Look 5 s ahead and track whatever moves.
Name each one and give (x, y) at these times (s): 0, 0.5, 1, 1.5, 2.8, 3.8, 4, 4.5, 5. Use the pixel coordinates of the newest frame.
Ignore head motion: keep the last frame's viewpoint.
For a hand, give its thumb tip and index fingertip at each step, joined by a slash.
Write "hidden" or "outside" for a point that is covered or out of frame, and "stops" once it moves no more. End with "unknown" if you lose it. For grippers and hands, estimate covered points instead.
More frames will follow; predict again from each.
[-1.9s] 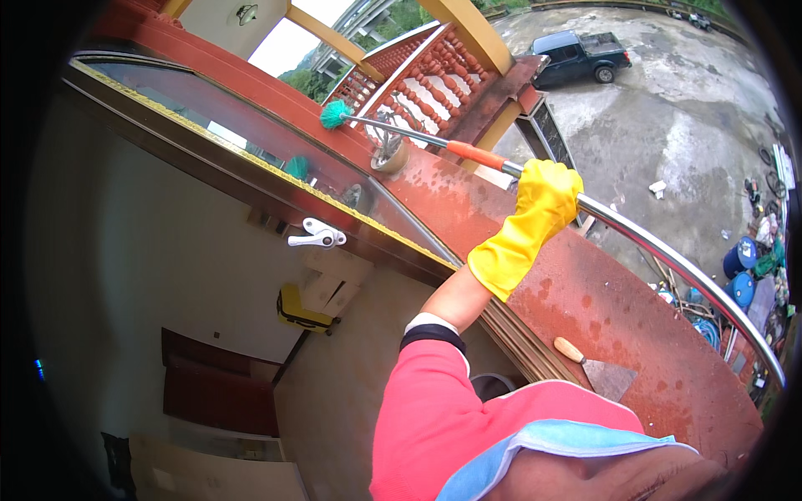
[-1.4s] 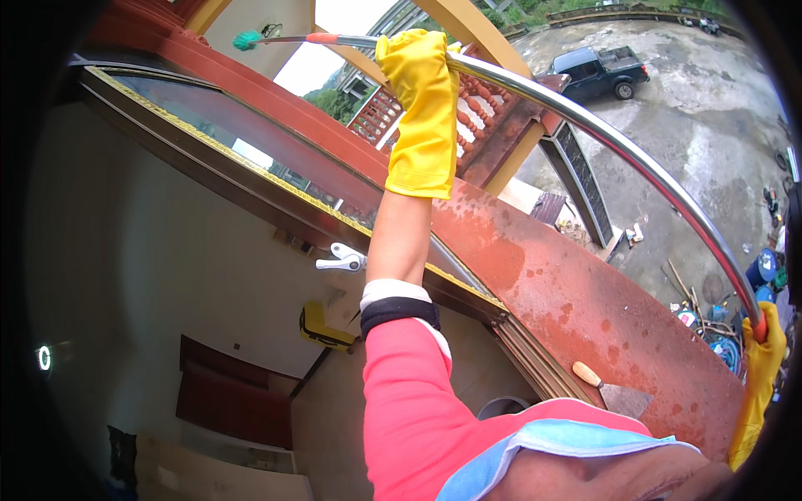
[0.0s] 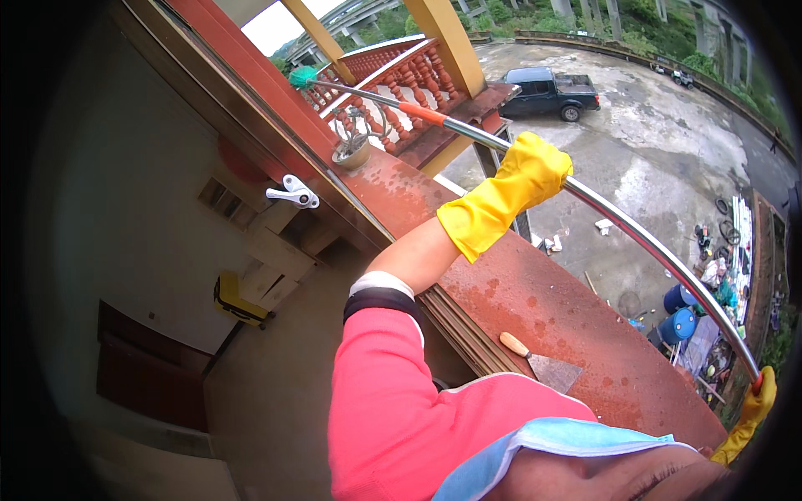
long metal pole duster with green bristles and orange grip: (422, 113) (553, 188) (565, 216) (755, 294) (581, 169) (531, 118) (516, 118) (575, 127) (609, 214)
left hand: (561, 174)/(556, 173) (547, 180)/(538, 179) (549, 208)/(549, 206) (571, 219)/(559, 225) (531, 143)/(522, 143) (569, 136)/(564, 133) (577, 145)/(574, 143) (590, 176)/(590, 174) (605, 248)/(609, 238)

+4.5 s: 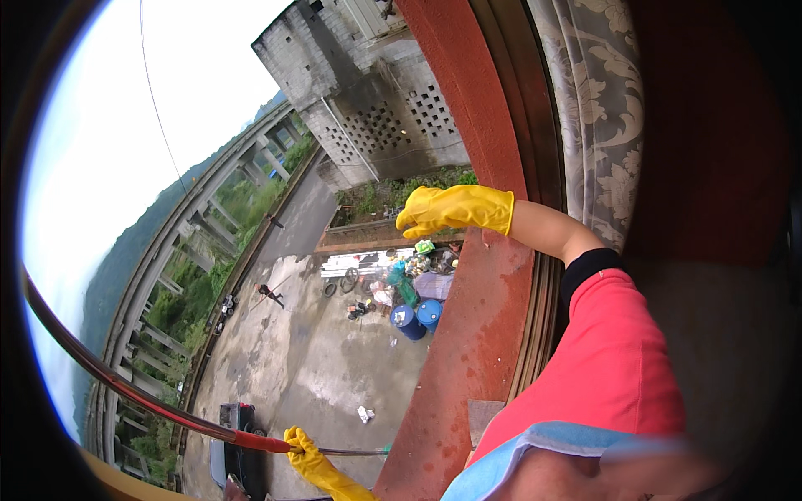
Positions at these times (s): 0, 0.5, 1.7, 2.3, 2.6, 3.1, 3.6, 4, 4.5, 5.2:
long metal pole duster with green bristles and orange grip: (261, 442) (332, 419) (578, 367) (778, 189) hidden (782, 165) (646, 157) (617, 164) (637, 121) hidden
metal scraper with wooden handle: (481, 427) (481, 427) (481, 427) (481, 427) (481, 427) (481, 427) (481, 427) (481, 427) (481, 427) (467, 447)
left hand: (302, 436)/(301, 436) (362, 420)/(353, 418) (483, 376)/(489, 359) (689, 311)/(697, 299) (715, 294)/(725, 274) (632, 428)/(629, 414) (624, 430)/(609, 427) (629, 442)/(619, 445) (652, 456)/(640, 465) (638, 487)/(633, 490)
right hand: (407, 238)/(401, 228) (474, 321)/(453, 312) (548, 401)/(517, 377) (781, 178)/(773, 179) unknown

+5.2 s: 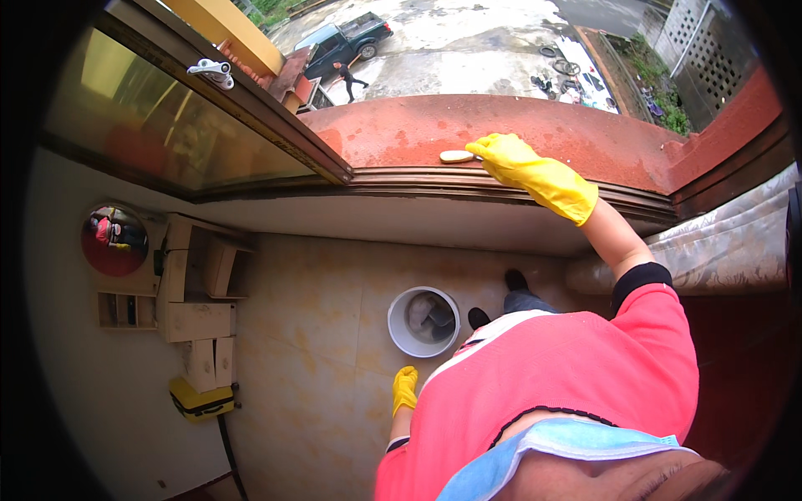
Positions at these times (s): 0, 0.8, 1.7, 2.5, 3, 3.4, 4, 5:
metal scraper with wooden handle: (479, 155) (466, 103) (468, 161) (416, 161) (404, 162) (437, 159) (415, 151) (439, 167)
left hand: (416, 369)/(413, 364) (404, 303)/(391, 298) (401, 196)/(361, 208) (397, 198)/(362, 202) (397, 197)/(362, 198) (399, 199)/(363, 200) (398, 195)/(363, 197) (395, 202)/(359, 207)
right hand: (483, 160)/(473, 153) (465, 113)/(458, 105) (500, 160)/(478, 154) (423, 157)/(441, 162) (406, 157)/(426, 162) (451, 158)/(448, 158) (432, 147)/(428, 148) (453, 157)/(443, 159)

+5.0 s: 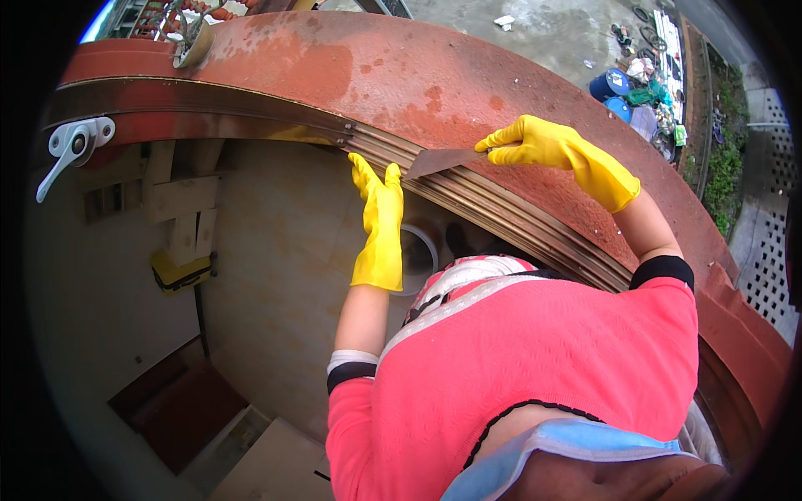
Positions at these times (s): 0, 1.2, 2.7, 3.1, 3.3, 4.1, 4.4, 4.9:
metal scraper with wooden handle: (466, 155) (399, 133) (424, 164) (434, 167) (401, 157) (417, 152) (370, 115) (346, 125)
left hand: (397, 166)/(353, 156) (393, 165)/(350, 153) (400, 188)/(371, 168) (404, 192)/(370, 171) (406, 193)/(369, 172) stops
right hand: (489, 158)/(476, 145) (425, 141)/(418, 129) (454, 170)/(444, 163) (461, 167)/(453, 168) (434, 163)/(426, 164) (442, 148)/(432, 149) (395, 106)/(388, 109) (358, 124)/(367, 108)

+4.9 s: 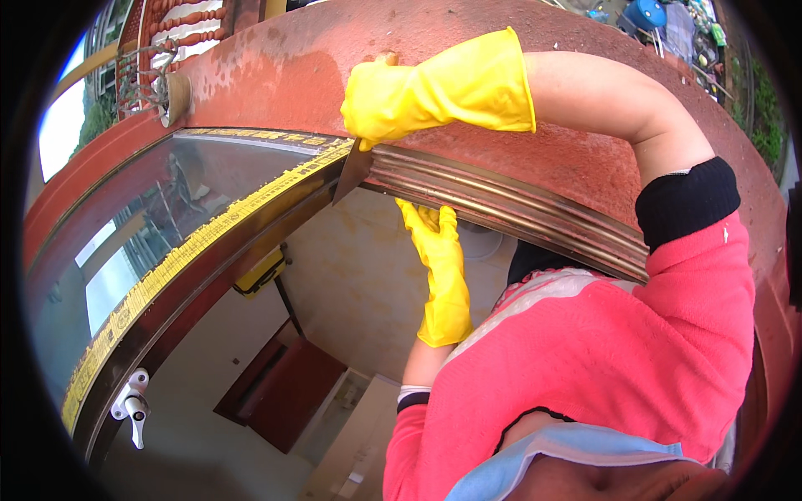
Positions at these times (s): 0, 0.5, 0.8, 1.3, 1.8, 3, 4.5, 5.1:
metal scraper with wooden handle: (360, 153) (375, 152) (387, 181) (405, 166) (489, 189) (559, 230) (433, 189) (405, 187)
right hand: (373, 149)/(377, 120) (394, 154)/(400, 123) (407, 175)/(408, 148) (416, 158)/(422, 130) (514, 178)/(517, 169) (589, 229)/(580, 219) (479, 203)/(473, 194) (463, 210)/(446, 197)

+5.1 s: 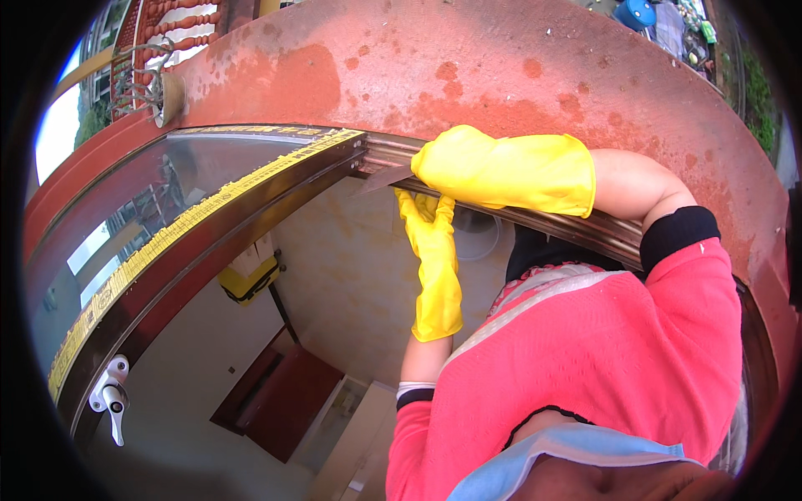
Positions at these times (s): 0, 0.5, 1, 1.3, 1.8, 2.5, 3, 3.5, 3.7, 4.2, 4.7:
metal scraper with wooden handle: (403, 173) (474, 165) (394, 149) (437, 158) (532, 178) (518, 188) (587, 184) (526, 181) (530, 166) (608, 192) (588, 206)
left hand: (453, 192)/(403, 177) (452, 195)/(400, 178) (451, 193)/(399, 176) (452, 196)/(400, 178) (450, 195)/(398, 181) (443, 192)/(397, 173) stops
right hand: (463, 195)/(445, 183) (512, 169)/(508, 164) (446, 165)/(442, 163) (476, 160)/(468, 152) (567, 176)/(560, 166) (578, 205)/(575, 191) (631, 192)/(625, 180) (572, 189)/(569, 177) (582, 176)/(572, 162) (639, 195)/(629, 178) (620, 207)/(613, 193)

